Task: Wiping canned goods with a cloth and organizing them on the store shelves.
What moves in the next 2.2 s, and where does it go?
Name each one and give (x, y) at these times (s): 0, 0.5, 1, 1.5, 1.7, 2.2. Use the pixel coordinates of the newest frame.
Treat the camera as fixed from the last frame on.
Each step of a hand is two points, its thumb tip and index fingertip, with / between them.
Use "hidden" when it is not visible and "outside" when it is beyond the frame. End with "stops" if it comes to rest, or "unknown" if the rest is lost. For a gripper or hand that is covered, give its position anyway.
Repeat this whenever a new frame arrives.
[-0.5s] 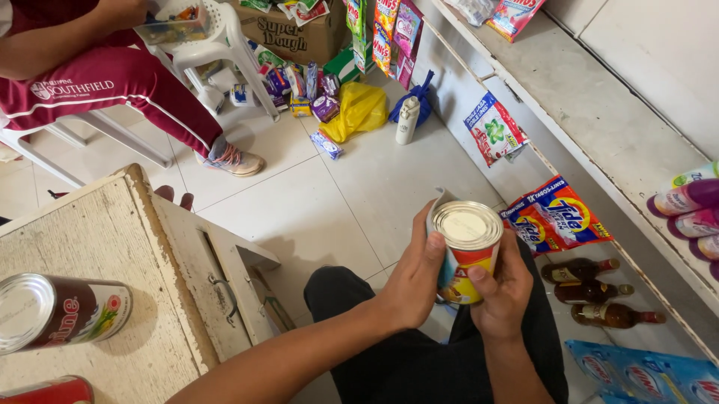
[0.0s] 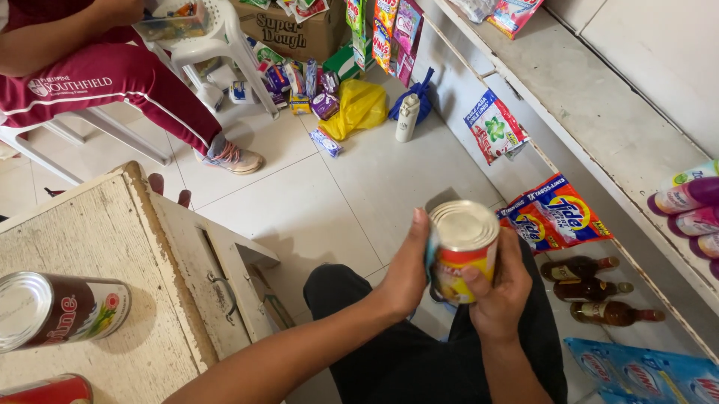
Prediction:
red and yellow can: (463, 251) (466, 245) (446, 251) (450, 257) (470, 241) (447, 258)
gray and blue cloth: (431, 252) (438, 244) (424, 211) (423, 212) (433, 234) (421, 233)
left hand: (414, 213)/(463, 220) (437, 225)/(436, 189) (391, 220)/(437, 208) (404, 229)/(440, 206) (416, 236)/(445, 200) (394, 228)/(436, 208)
right hand: (466, 267)/(477, 230) (441, 270)/(483, 219) (436, 283)/(467, 230) (449, 288)/(465, 231) (467, 263)/(491, 222) (438, 295)/(461, 234)

